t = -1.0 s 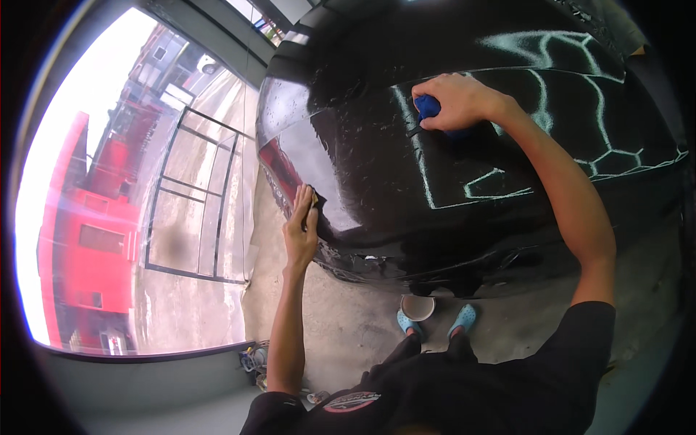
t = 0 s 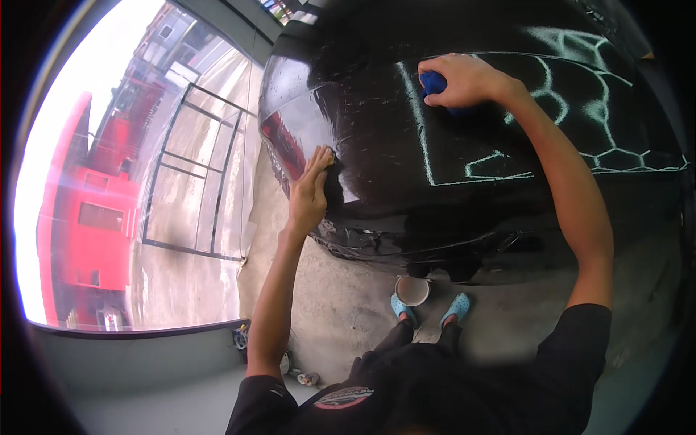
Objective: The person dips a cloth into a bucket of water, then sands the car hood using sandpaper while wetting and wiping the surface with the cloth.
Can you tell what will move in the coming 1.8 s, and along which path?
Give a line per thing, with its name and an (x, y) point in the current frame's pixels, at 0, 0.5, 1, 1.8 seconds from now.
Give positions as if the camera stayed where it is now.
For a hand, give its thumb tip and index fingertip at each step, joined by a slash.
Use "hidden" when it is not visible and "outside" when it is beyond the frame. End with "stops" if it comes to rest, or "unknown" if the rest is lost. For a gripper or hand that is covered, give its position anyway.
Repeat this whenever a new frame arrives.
dark sandpaper piece: (333, 167) (332, 157) (333, 162) (314, 154)
blue cloth: (434, 84) (430, 82) (433, 85) (434, 59)
left hand: (320, 170)/(328, 149) (322, 162)/(329, 141) (326, 171)/(331, 149) (307, 159)/(309, 151)
right hand: (430, 99)/(424, 72) (426, 100)/(415, 68) (434, 103)/(421, 72) (426, 75)/(426, 57)

